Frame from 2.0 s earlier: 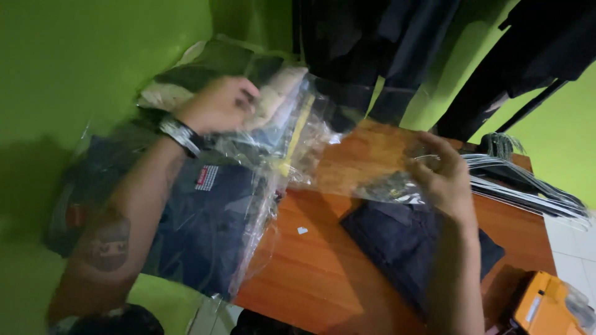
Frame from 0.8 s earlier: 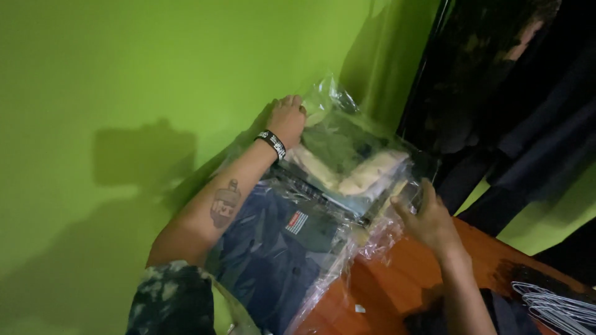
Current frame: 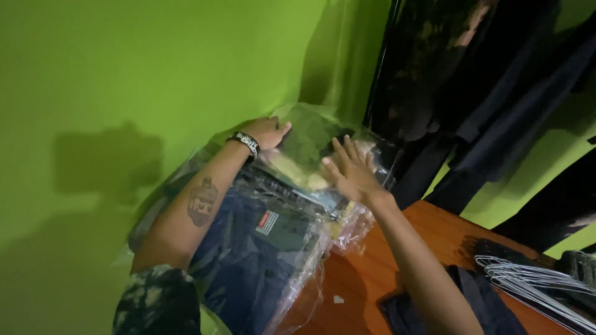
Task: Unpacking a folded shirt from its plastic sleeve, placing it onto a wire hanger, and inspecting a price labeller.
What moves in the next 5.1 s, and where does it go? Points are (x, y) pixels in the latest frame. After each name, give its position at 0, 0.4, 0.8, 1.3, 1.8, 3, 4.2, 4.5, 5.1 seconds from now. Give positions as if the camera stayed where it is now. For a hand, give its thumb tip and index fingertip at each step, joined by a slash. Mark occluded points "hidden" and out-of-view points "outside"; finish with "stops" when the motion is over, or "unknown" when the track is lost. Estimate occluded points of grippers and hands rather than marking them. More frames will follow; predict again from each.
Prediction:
clear plastic sleeve: (321, 154) (317, 156) (307, 164) stops
dark navy button-up shirt: (458, 305) (458, 305) (458, 305) (458, 305) outside outside outside outside outside
left hand: (288, 124)/(275, 124) (294, 122)/(279, 116) (423, 180)/(404, 173) (462, 277)/(450, 264) (438, 313)/(431, 285) (428, 326)/(439, 318) (459, 274)/(469, 269) (473, 309)/(504, 268) (491, 279)/(491, 268)
right hand: (323, 162)/(335, 138) (339, 165)/(349, 145) (435, 208)/(434, 198) (521, 325)/(526, 315) outside outside outside outside outside

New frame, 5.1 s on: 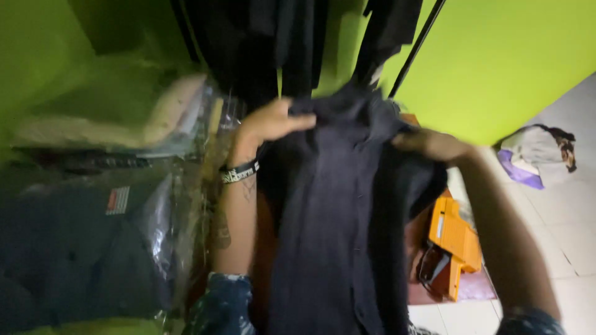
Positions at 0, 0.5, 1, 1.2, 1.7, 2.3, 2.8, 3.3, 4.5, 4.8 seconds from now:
dark navy button-up shirt: (345, 214) (337, 237) (332, 247) (328, 237) (328, 229) (319, 239) (322, 227) (322, 223) stops
left hand: (313, 122)/(316, 117) (299, 180)/(308, 159) (287, 187)/(276, 177) (288, 178)/(291, 162) (312, 178)/(294, 153) (309, 161)/(307, 145) (314, 158)/(312, 157) (321, 164)/(319, 159) (309, 150)/(314, 143) (316, 168)/(321, 159)
right hand: (399, 140)/(395, 129) (371, 189)/(363, 167) (336, 209)/(335, 179) (304, 250)/(305, 213) (285, 307)/(283, 252) (330, 173)/(325, 167) (323, 168)/(328, 161) (326, 167)/(326, 159) (345, 165)/(344, 160) (327, 173)/(324, 162)

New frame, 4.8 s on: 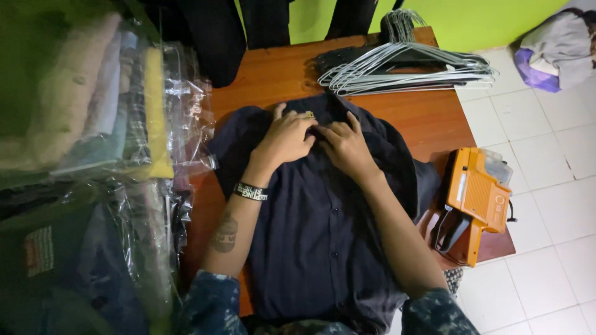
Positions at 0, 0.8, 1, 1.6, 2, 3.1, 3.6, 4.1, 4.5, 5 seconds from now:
dark navy button-up shirt: (328, 212) (327, 215) (329, 215) (328, 216) (327, 217) (325, 214) (326, 213) (325, 220) (330, 220) (328, 225)
left hand: (310, 135)/(316, 122) (322, 133)/(319, 127) (323, 132)/(321, 126) (320, 137)/(322, 136) (322, 148)/(320, 141) (320, 133)/(316, 130) (318, 133)/(317, 130) (290, 145)/(287, 128) (297, 145)/(293, 121) (345, 106)/(340, 93)
right hand: (324, 141)/(319, 128) (326, 133)/(325, 124) (328, 133)/(326, 125) (329, 138)/(332, 134) (329, 148)/(330, 142) (322, 139)/(324, 128) (323, 139)/(326, 132) (351, 146)/(360, 134) (367, 151)/(375, 135) (370, 167)/(378, 170)

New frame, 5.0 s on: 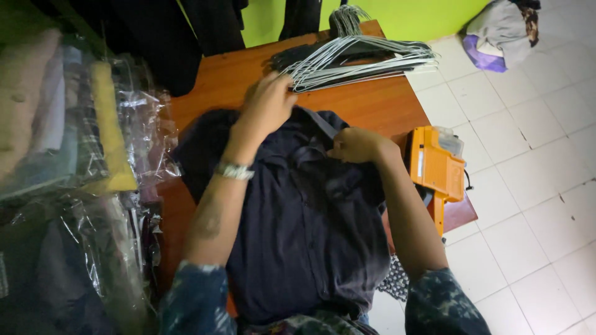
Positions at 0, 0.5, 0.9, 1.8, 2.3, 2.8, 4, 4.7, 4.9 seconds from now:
dark navy button-up shirt: (298, 214) (315, 193) stops
single wire hanger: hidden hidden hidden (340, 54) (342, 52) (345, 41) (349, 45) (349, 42) (351, 40)
bunch of wire hangers: (356, 59) (349, 58) (349, 61) (343, 66) (343, 66) (348, 66) stops
left hand: (295, 97)/(289, 85) (295, 87)/(289, 84) (292, 87)/(293, 86) (274, 89)/(276, 88) (280, 73)/(281, 74) (282, 40)/(287, 34) (282, 60)/(284, 54) (286, 59)/(289, 54) (284, 52)/(288, 47)
right hand: (330, 153)/(339, 155) (389, 55)/(394, 51) (391, 53)/(391, 43) (399, 45)/(396, 47) (395, 50)/(393, 49) (405, 45)/(402, 48) (421, 50)/(415, 43) (422, 47)/(420, 45) (420, 48)/(419, 45)

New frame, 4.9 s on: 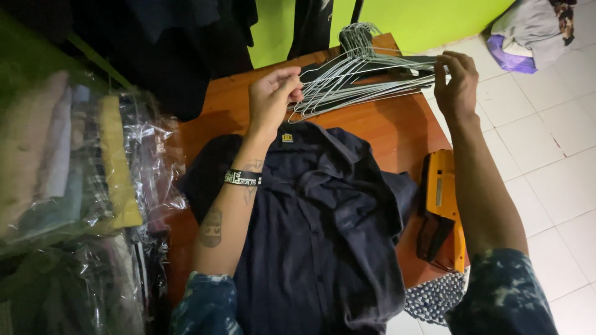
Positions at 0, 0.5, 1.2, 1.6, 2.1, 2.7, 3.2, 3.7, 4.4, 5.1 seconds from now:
dark navy button-up shirt: (312, 233) (312, 233) (312, 233) (312, 233) (312, 233) (320, 235) (316, 246) (311, 249) (320, 231) (314, 233)
single wire hanger: (363, 61) (364, 57) (365, 64) (366, 63) (360, 63) (273, 118) (284, 122) (311, 122) (319, 118) (319, 118)
left hand: (294, 76)/(299, 70) (291, 54)/(294, 48) (293, 60)/(295, 53) (293, 70)/(295, 61) (284, 83)/(288, 68) (274, 82)/(267, 89) (290, 94)/(286, 98) (326, 104)/(316, 105) (269, 136)/(253, 126) (240, 114)/(234, 110)
right hand: (440, 63)/(439, 60) (432, 71)/(430, 66) (419, 81)/(429, 72) (421, 78)/(422, 73) (424, 82)/(441, 59) (345, 133)/(359, 110) (352, 118)/(339, 110) (367, 126)/(346, 105) (365, 103)/(364, 91) (363, 110)/(362, 93)

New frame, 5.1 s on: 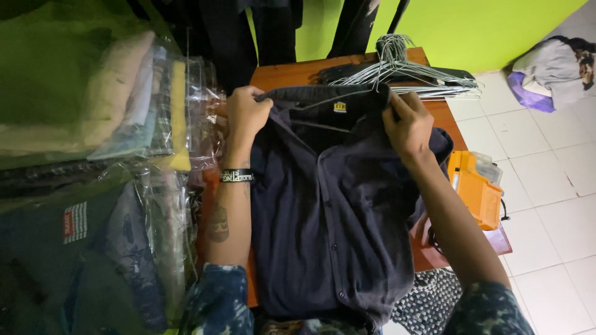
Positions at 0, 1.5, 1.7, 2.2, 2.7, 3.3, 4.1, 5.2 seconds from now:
dark navy button-up shirt: (333, 205) (333, 210) (333, 210) (331, 209) (334, 208) (333, 211) (324, 214) (329, 213)
left hand: (269, 98)/(263, 94) (316, 114)/(311, 107) (315, 113)/(309, 102) (316, 149)/(316, 133) (314, 140)/(312, 136) (321, 143)/(319, 141) (328, 129)/(329, 126) (330, 127)/(319, 121)
right hand: (386, 105)/(387, 89) (381, 118)/(382, 116) (382, 120)/(381, 110) (357, 139)/(356, 135) (367, 140)/(357, 131) (341, 147)/(344, 139) (338, 155)/(337, 150) (341, 146)/(343, 140)

